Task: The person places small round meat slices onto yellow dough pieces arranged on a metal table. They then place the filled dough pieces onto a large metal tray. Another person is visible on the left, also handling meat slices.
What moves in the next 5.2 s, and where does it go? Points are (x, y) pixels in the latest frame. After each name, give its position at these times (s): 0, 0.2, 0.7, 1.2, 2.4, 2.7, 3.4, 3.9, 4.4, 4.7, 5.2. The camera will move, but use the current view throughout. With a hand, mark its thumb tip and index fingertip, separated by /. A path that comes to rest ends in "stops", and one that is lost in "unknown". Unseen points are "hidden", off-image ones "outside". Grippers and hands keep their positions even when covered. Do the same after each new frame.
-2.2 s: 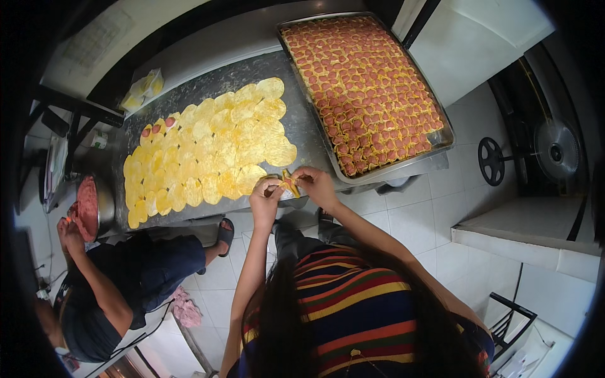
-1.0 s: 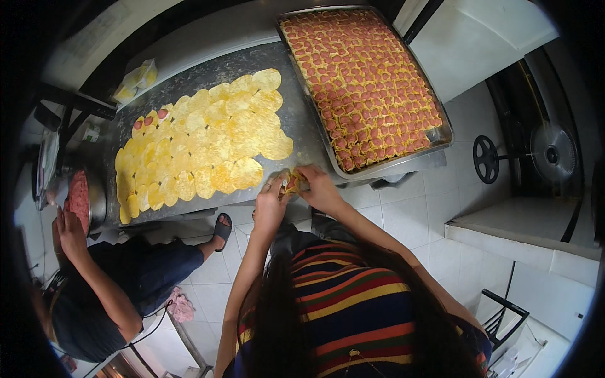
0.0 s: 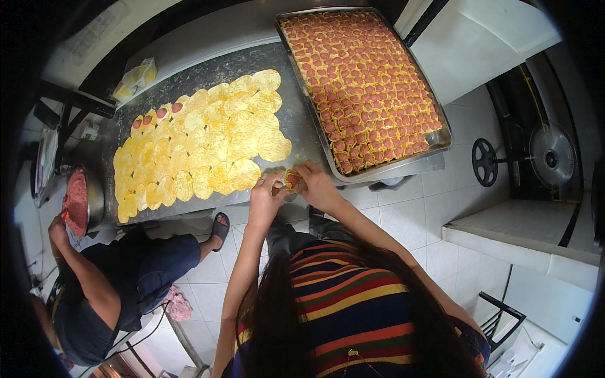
yellow dough wrapper with meat filling: (292, 180) (290, 183) (288, 182) (283, 179) (282, 183) (282, 182) (276, 183) (274, 187) (464, 148) (454, 139) (449, 132)
small dumpling mold cup: (281, 186) (281, 188) (282, 187) (279, 185) (277, 187) (277, 186) (272, 188) (265, 192) (278, 190) stops
left hand: (286, 190)/(282, 175) (284, 190)/(281, 178) (284, 189)/(281, 176) (283, 187)/(279, 174) (283, 189)/(278, 177) (281, 189)/(277, 178) (278, 188)/(274, 178) (271, 190)/(269, 184) (288, 189)/(285, 184) stops
right hand: (300, 183)/(297, 174) (297, 184)/(292, 177) (297, 184)/(291, 173) (294, 180)/(290, 170) (293, 183)/(285, 173) (292, 185)/(284, 173) (286, 184)/(278, 174) (279, 189)/(272, 176) (428, 145)/(437, 136) (429, 140)/(429, 133) (426, 139)/(426, 132)

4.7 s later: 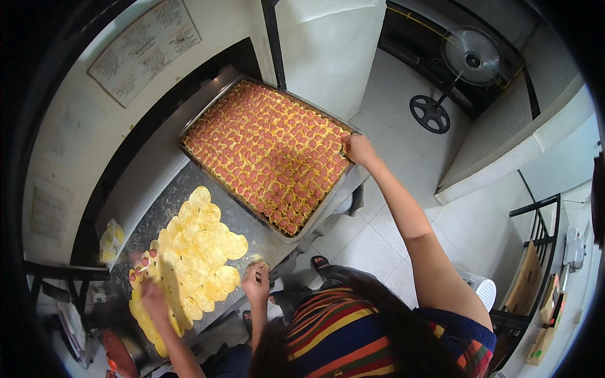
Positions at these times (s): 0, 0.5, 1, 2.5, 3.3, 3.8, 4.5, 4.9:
yellow dough wrapper with meat filling: (132, 277) (132, 277) (132, 277) (132, 277) (128, 249) (196, 272) (259, 263) (257, 263)
small dumpling mold cup: (259, 274) (259, 275) (260, 275) (223, 350) (223, 358) (208, 287) (257, 279) (252, 277)
left hand: (265, 268)/(262, 265) (265, 269)/(262, 267) (265, 269)/(263, 268) (221, 342)/(217, 342) (222, 351)/(221, 349) (201, 285)/(202, 276) (259, 273)/(251, 264) (259, 268)/(254, 265)
right hand: (350, 149)/(346, 143) (348, 150)/(345, 144) (348, 151)/(345, 146) (153, 245)/(148, 245) (132, 235)/(132, 237) (202, 249)/(203, 253) (273, 255)/(265, 246) (270, 259)/(261, 250)

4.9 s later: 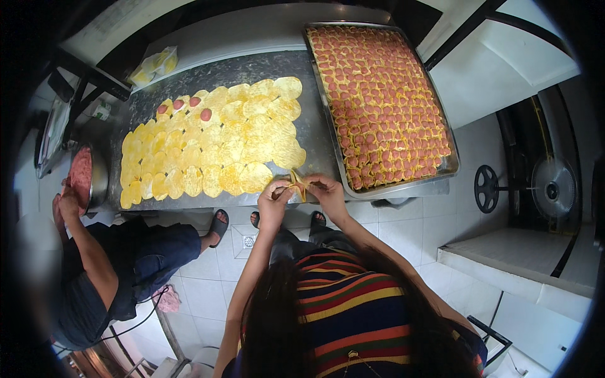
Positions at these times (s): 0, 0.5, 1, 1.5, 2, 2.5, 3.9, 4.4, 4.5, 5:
yellow dough wrapper with meat filling: (298, 186) (295, 188) (297, 187) (296, 191) (294, 191) (296, 192) (296, 190) (286, 192) (301, 190) (448, 160)
small dumpling mold cup: (278, 193) (278, 194) (285, 192) (284, 195) (283, 195) (285, 195) (286, 195) (274, 197) (275, 196) (291, 188)
right hand: (307, 191)/(307, 177) (310, 190)/(306, 180) (308, 189)/(302, 175) (304, 195)/(299, 183) (304, 194)/(301, 181) (303, 196)/(298, 183) (302, 194)/(297, 180) (292, 193)/(289, 183) (303, 192)/(301, 179) (442, 163)/(442, 156)

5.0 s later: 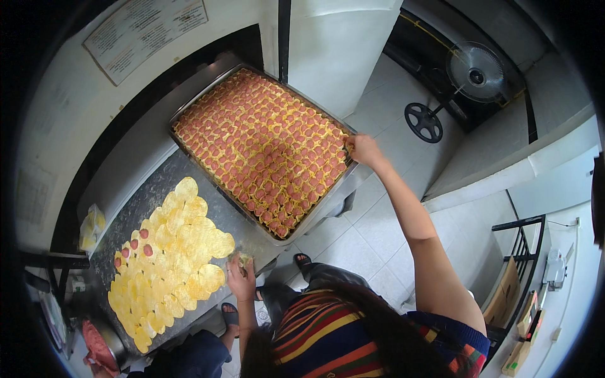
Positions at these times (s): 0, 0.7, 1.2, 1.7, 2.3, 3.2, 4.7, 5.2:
small dumpling mold cup: (243, 265) (244, 263) (243, 263) (242, 267) (238, 266) (244, 263) (247, 260) (213, 302)
left hand: (249, 259)/(238, 253) (253, 261)/(241, 256) (251, 260)/(242, 257) (249, 261)/(241, 259) (245, 260)/(236, 258) (249, 260)/(240, 257) (254, 257)/(244, 252) (220, 300)/(209, 298)
right hand: (351, 149)/(347, 143) (345, 159)/(351, 152) (352, 153)/(356, 152) (351, 155)/(355, 151) (345, 157)/(345, 153) (353, 158)/(355, 154) (349, 153)/(357, 150) (192, 175)/(188, 175)

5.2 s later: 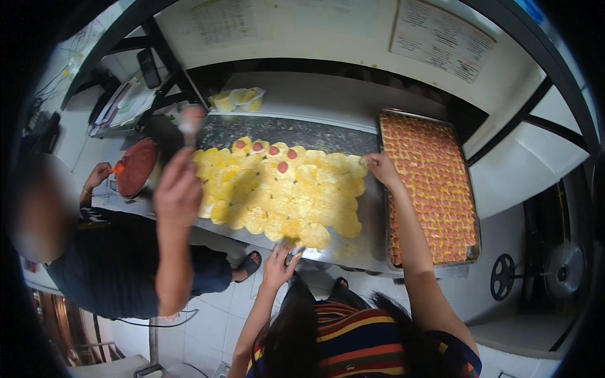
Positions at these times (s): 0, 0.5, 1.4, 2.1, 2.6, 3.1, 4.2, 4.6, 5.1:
yellow dough wrapper with meat filling: (241, 145) (241, 145) (261, 123) (347, 248) (349, 249) (346, 250) (350, 257) stops
small dumpling mold cup: (291, 251) (241, 310) (223, 243) (325, 243) (326, 247) (327, 250) (333, 255) stops
left hand: (298, 255)/(292, 246) (246, 306)/(242, 304) (229, 239)/(227, 236) (333, 242)/(335, 236) (332, 249)/(338, 240) (337, 254)/(334, 248) (334, 257)/(339, 245) (337, 261)/(340, 249) (339, 262)/(343, 248)
right hand: (368, 162)/(364, 157) (282, 123)/(279, 122) (277, 120)/(272, 121) (351, 250)/(355, 243) (353, 253)/(354, 244) (345, 262)/(353, 249) (353, 259)/(354, 250) stops

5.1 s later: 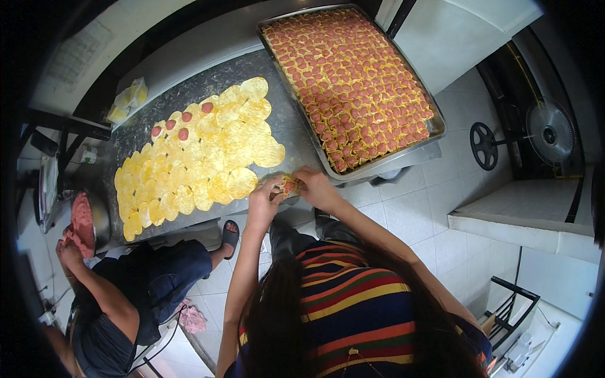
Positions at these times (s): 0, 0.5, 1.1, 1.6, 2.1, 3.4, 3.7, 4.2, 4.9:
yellow dough wrapper with meat filling: (288, 185) (287, 185) (285, 184) (286, 184) (281, 183) (277, 189) (384, 132) (425, 122) (425, 121)
small dumpling mold cup: (278, 192) (277, 192) (277, 190) (278, 190) (275, 190) (266, 194) (261, 196) (266, 201) (264, 210)
left hand: (285, 197)/(281, 180) (284, 196)/(278, 181) (282, 195)/(278, 180) (285, 194)/(279, 180) (283, 192)/(277, 182) (276, 198)/(271, 186) (271, 201)/(265, 185) (277, 206)/(272, 191) (274, 214)/(270, 200)
right hand: (300, 187)/(293, 178) (298, 186)/(291, 174) (294, 187)/(290, 178) (295, 187)/(289, 179) (292, 186)/(285, 179) (282, 191)/(275, 180) (380, 139)/(385, 125) (426, 127)/(426, 119) (423, 124)/(424, 118)

